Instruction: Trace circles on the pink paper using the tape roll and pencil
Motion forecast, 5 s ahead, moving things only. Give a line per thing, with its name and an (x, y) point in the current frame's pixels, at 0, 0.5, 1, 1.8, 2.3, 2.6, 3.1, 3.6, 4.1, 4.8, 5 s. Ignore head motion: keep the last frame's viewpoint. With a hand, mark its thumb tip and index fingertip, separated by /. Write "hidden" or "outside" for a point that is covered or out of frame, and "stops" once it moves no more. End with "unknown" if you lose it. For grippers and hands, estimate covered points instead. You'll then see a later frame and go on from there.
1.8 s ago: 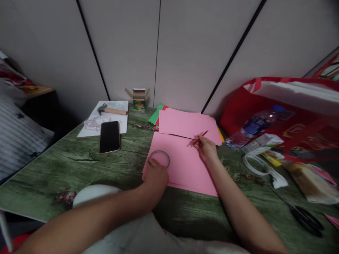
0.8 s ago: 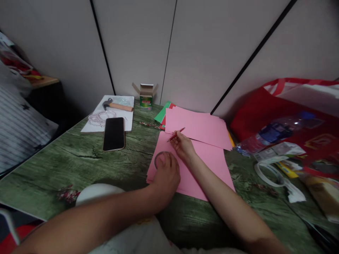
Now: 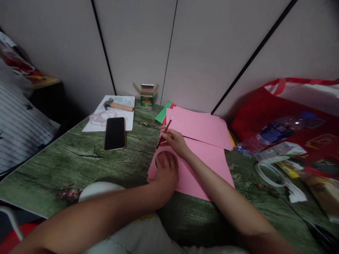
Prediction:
red pencil: (165, 132) (150, 144) (151, 138) (188, 139) (196, 147) (194, 150) (200, 169) (191, 191) (173, 196) (167, 194) (176, 199)
left hand: (165, 171)/(174, 159) (168, 173)/(174, 161) (166, 173)/(175, 161) (170, 166)/(173, 157) (166, 167)/(171, 161) (163, 172)/(171, 160) (163, 171)/(173, 160) (163, 170)/(173, 160) (164, 166)/(172, 160) stops
right hand: (161, 135)/(161, 132) (149, 147)/(144, 146) (151, 141)/(145, 138) (185, 138)/(188, 140) (193, 146)/(190, 148) (189, 149)/(186, 152) (192, 165)/(192, 169) (184, 187)/(182, 188) (170, 196)/(162, 186) (165, 193)/(162, 189) (173, 198)/(168, 196)

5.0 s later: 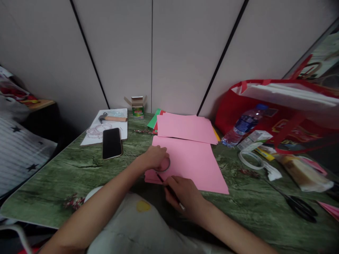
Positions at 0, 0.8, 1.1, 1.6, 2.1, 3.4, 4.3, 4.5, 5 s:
thin tape roll: (162, 163) (162, 163) (161, 163) (162, 162) (162, 145) (166, 156) (167, 158) (165, 155) (164, 153)
red pencil: (171, 191) (185, 181) (191, 166) (189, 167) (189, 170) (184, 132) (182, 141) stops
pink paper sheets: (185, 164) (185, 164) (185, 164) (185, 164) (185, 164) (186, 165) (188, 169) stops
left hand: (159, 167)/(166, 160) (159, 167)/(167, 159) (161, 170)/(168, 159) (164, 174)/(172, 155) (169, 154)/(165, 132) (171, 165)/(170, 150) (169, 167)/(172, 155) (166, 162)/(171, 155) (168, 165)/(174, 155)
right hand: (168, 190)/(164, 190) (181, 180)/(179, 182) (184, 170)/(179, 169) (185, 182)/(181, 170) (187, 180)/(182, 175) (184, 140)/(183, 137) (182, 145)/(176, 144) (182, 145)/(176, 144) (178, 145)/(173, 144)

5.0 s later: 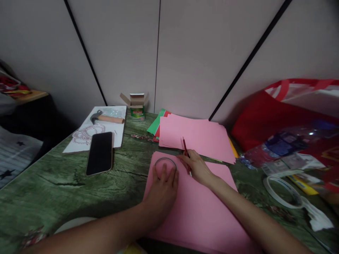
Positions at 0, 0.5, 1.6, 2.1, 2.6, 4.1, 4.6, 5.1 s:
red pencil: (187, 155) (185, 147) (170, 147) (172, 148) (177, 144) (154, 145) (157, 143) (153, 146)
right hand: (184, 161)/(177, 157) (181, 147)/(174, 143) (168, 147)/(163, 144) (169, 147)/(165, 145) (171, 144)/(171, 145) (151, 151)/(148, 149) (155, 147)/(153, 145) (151, 151)/(149, 149)

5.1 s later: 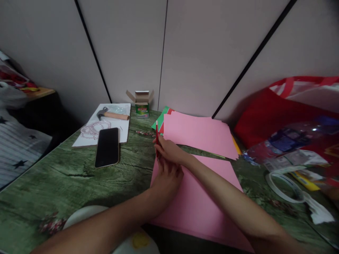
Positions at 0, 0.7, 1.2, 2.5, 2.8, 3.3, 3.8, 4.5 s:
red pencil: (157, 141) (176, 135) (189, 140) (199, 164) (198, 175) (180, 191) (156, 188) (192, 180)
left hand: (176, 177)/(179, 166) (171, 171)/(176, 169) (169, 166)/(174, 167) (172, 166)/(175, 167) (170, 166)/(174, 167) (169, 170)/(180, 161) stops
right hand: (156, 145)/(153, 144) (171, 139)/(171, 138) (184, 142)/(184, 143) (191, 166)/(190, 166) (189, 174)/(186, 174) (175, 187)/(168, 183) (161, 183)/(155, 173) (187, 179)/(182, 175)

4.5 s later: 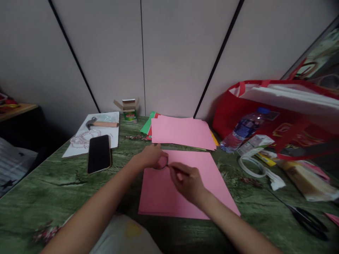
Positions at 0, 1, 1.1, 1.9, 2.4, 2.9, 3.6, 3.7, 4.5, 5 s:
thin tape roll: (160, 160) (172, 152) (181, 164) (183, 161) (182, 160) (182, 160) stops
red pencil: (176, 170) (216, 157) (218, 154) (198, 139) (197, 141) (194, 141) (195, 142) (195, 141) (172, 138) (169, 141)
left hand: (159, 167)/(167, 157) (174, 165)/(172, 139) (181, 176)/(186, 151) (185, 172)/(185, 166) (188, 174)/(191, 169) (188, 174)/(190, 169) (188, 172)/(193, 164) stops
right hand: (172, 170)/(168, 168) (212, 159)/(211, 159) (212, 154)/(210, 153) (194, 138)/(188, 140) (192, 140)/(188, 141) (189, 142)/(186, 142) (189, 142)/(186, 143) (190, 141)/(187, 142) (170, 142)/(170, 145) (168, 145)/(169, 148)

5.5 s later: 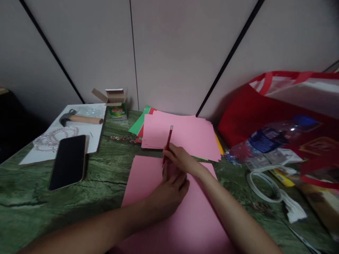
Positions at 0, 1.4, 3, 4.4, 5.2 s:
red pencil: (167, 147) (203, 153) (196, 226) (174, 226) (265, 196)
right hand: (164, 151)/(165, 154) (195, 156)/(192, 159) (186, 215)/(175, 207) (173, 206)/(164, 199) (232, 187)/(223, 185)

